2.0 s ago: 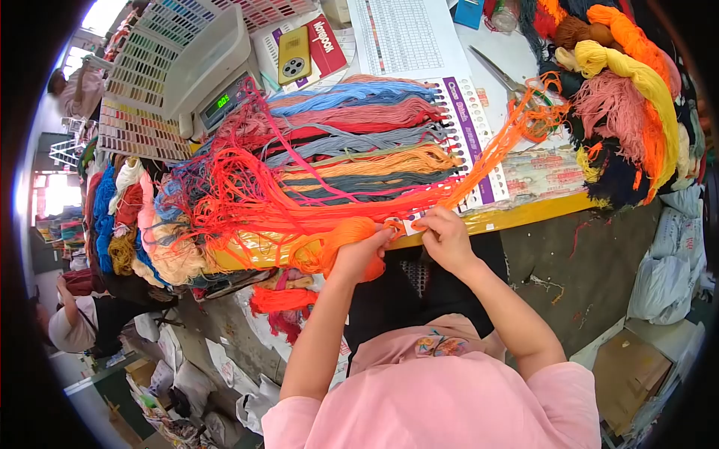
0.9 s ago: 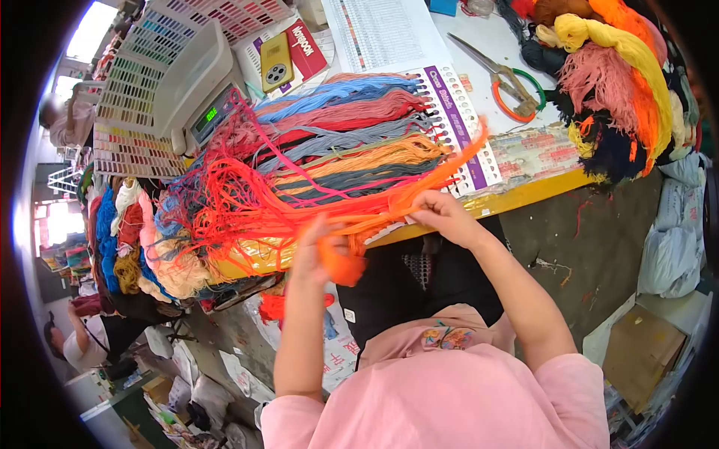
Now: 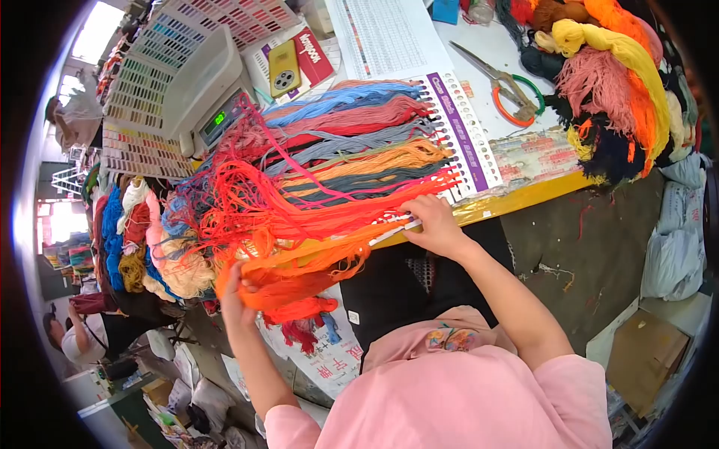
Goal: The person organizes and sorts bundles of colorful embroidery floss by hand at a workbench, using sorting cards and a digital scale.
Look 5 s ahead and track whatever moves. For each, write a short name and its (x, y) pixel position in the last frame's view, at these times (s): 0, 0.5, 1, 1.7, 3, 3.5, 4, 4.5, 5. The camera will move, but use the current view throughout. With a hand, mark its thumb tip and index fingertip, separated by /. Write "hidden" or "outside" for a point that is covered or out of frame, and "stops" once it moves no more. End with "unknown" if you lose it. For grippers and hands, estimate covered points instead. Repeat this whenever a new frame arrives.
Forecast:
large orange floss skein: (281, 288) (321, 292) (320, 302) (320, 303) (323, 306) stops
thin bunch of orange floss strands: (324, 246) (355, 236) stops
left hand: (232, 268)/(239, 262) (333, 278)/(369, 257) (325, 283)/(366, 266) (326, 290)/(364, 272) (320, 294)/(362, 274) (320, 292)/(360, 275) (323, 293)/(362, 276) (330, 300)/(359, 270) (327, 301)/(360, 271)
right hand: (410, 232)/(407, 214) (374, 278)/(371, 284) (367, 288)/(360, 290) (362, 295)/(357, 298) (359, 298)/(353, 299) (360, 299)/(352, 293) (373, 291)/(370, 298) (356, 289)/(352, 294) (382, 282)/(375, 285)

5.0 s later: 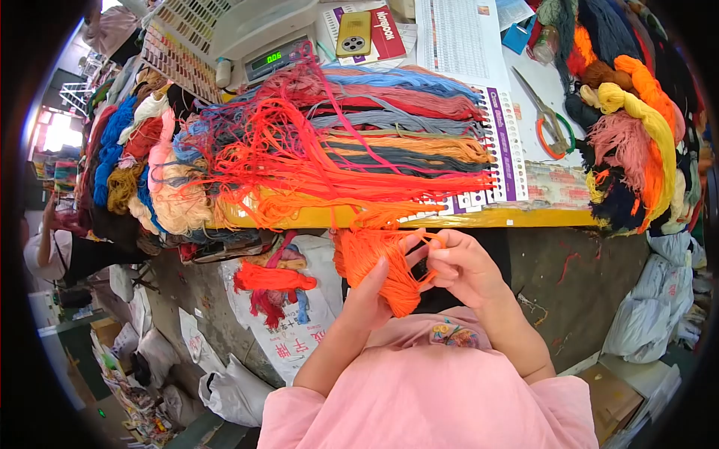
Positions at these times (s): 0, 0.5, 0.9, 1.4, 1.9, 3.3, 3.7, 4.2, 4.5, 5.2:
large orange floss skein: (374, 262) (376, 264) (378, 263) (381, 263) (384, 262) (389, 214) (399, 209) (403, 213) stops
thin bunch of orange floss strands: hidden hidden hidden hidden hidden (555, 154) (558, 158) (550, 167) stops
left hand: (381, 255)/(413, 234) (392, 268)/(416, 235) (381, 259)/(416, 240) (384, 257)/(420, 240) (401, 260)/(419, 245) (429, 192)/(435, 195) (463, 211)/(464, 214) (461, 208)/(464, 207) stops
right hand: (442, 247)/(435, 249) (413, 255)/(407, 255) (439, 254)/(434, 255) (426, 266)/(417, 264) (431, 265)/(420, 259) (488, 185)/(487, 186) (484, 204)/(487, 199) (483, 213)/(478, 203) (483, 212)/(478, 204) (478, 209)/(477, 205)

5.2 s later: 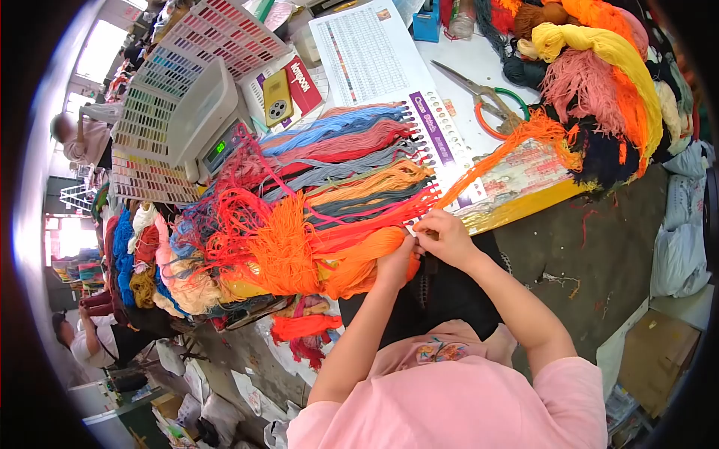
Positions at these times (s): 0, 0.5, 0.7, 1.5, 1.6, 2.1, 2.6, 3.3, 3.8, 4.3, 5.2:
large orange floss skein: (354, 263) (340, 258) (340, 256) (349, 250) (335, 267) (340, 259) (280, 299) (328, 304) (325, 312) (329, 309) (332, 310)
thin bunch of orange floss strands: (494, 158) (485, 166) (489, 167) (464, 194) (381, 226) (377, 240) (332, 261) (359, 252) stops
left hand: (413, 233)/(415, 231) (381, 237)/(382, 242) (371, 239)/(380, 235) (376, 227)/(383, 230) (319, 231)/(328, 231) (392, 241)/(392, 236) (239, 288)/(243, 284) (340, 297)/(366, 277) (345, 302)/(363, 289) (354, 298)/(367, 285) (344, 295)/(370, 283)
right hand: (422, 235)/(421, 230) (426, 235)/(422, 232) (429, 228)/(426, 221) (414, 233)/(413, 230) (418, 230)/(417, 227) (417, 224)/(411, 221) (411, 240)/(406, 223) (368, 302)/(364, 303) (382, 301)/(373, 304) stops

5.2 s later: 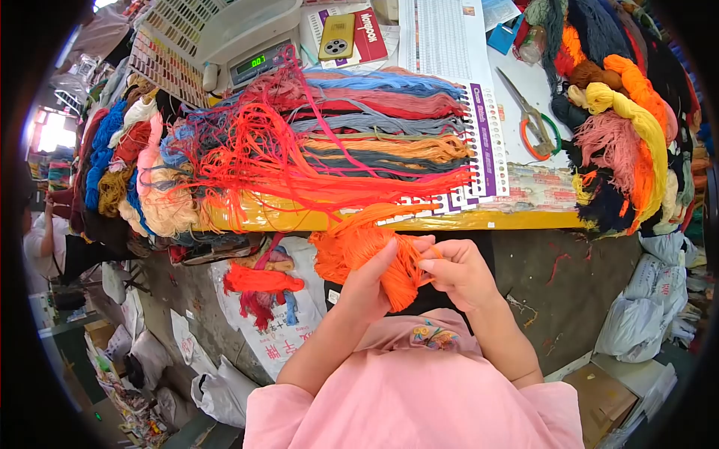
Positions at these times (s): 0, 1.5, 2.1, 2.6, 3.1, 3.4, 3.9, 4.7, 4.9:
large orange floss skein: (371, 258) (375, 255) (380, 256) (380, 253) (377, 255) (382, 255) (384, 255) (297, 254) (260, 270)
thin bunch of orange floss strands: hidden hidden hidden hidden hidden hidden hidden (479, 207) (508, 179)
left hand: (395, 243)/(422, 238) (403, 248)/(417, 244) (412, 253)/(421, 242) (410, 248)/(418, 241) (397, 247)/(415, 245) (399, 245)/(425, 239) (418, 253)/(420, 239) (230, 236)/(229, 237) (192, 280)/(197, 271)
right hand: (426, 262)/(419, 263) (440, 260)/(436, 256) (430, 263)/(425, 261) (435, 261)/(431, 256) (444, 260)/(439, 257) (431, 259)/(427, 260) (434, 255)/(427, 253) (591, 172)/(589, 180) (651, 138)/(651, 144)

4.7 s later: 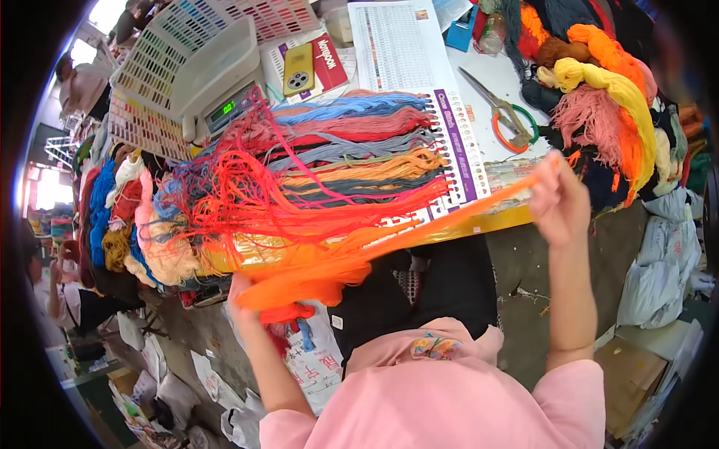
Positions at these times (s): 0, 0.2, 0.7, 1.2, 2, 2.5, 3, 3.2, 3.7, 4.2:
large orange floss skein: (294, 286) (266, 305) (349, 248) (368, 237) (373, 231) (385, 224) (339, 250) (299, 259) (359, 232) (224, 293)
thin bunch of orange floss strands: (449, 220) (488, 179) (515, 146) (509, 158) (505, 169) (497, 175) (370, 220) (345, 223) (391, 228) (337, 241)
left hand: (230, 279)/(228, 279) (204, 321)/(207, 312) (389, 220)/(398, 218) (429, 218)/(430, 220) (413, 221)/(415, 221) (429, 211)/(433, 214) (302, 205)/(310, 209) (254, 218)/(260, 213) (380, 218)/(380, 220) (181, 278)/(181, 276)
right hand: (560, 163)/(558, 172) (629, 104)/(631, 110) (452, 196)/(452, 196) (451, 222)/(448, 209) (455, 219)/(450, 215) (456, 206)/(453, 197) (442, 219)/(442, 216) (438, 222)/(437, 217) (432, 223)/(433, 208) (430, 228)/(428, 212)

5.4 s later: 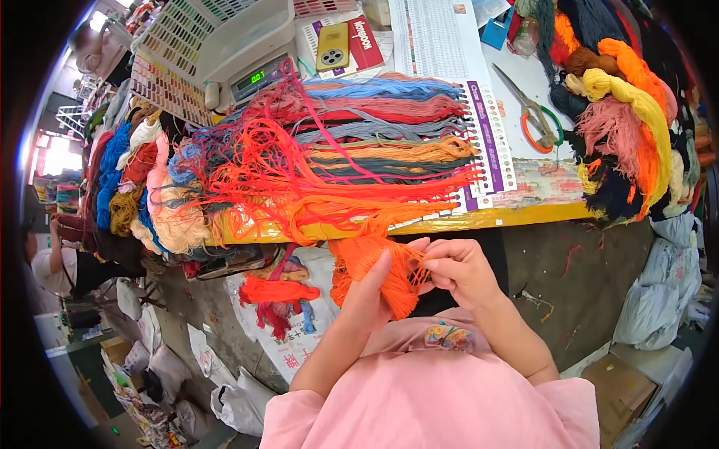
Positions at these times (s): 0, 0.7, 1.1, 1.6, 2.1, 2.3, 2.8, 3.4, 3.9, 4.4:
large orange floss skein: (376, 269) (381, 270) (382, 270) (384, 269) (389, 269) (388, 268) (392, 269) stops
left hand: (387, 252)/(418, 242) (398, 252)/(419, 249) (395, 251)/(424, 244) (392, 251)/(425, 244) (408, 258)/(430, 239) (402, 257)/(429, 242) (401, 255)/(436, 249) (404, 253)/(442, 254) (403, 252)/(438, 252) (399, 251)/(437, 247)
right hand: (431, 262)/(424, 261) (445, 257)/(441, 260) (424, 265)/(418, 265) (451, 256)/(440, 254) (432, 255)/(426, 263) (452, 251)/(443, 258) (434, 277)/(426, 276) (434, 286)/(429, 288) (460, 269)/(454, 272) (437, 272)/(428, 271)

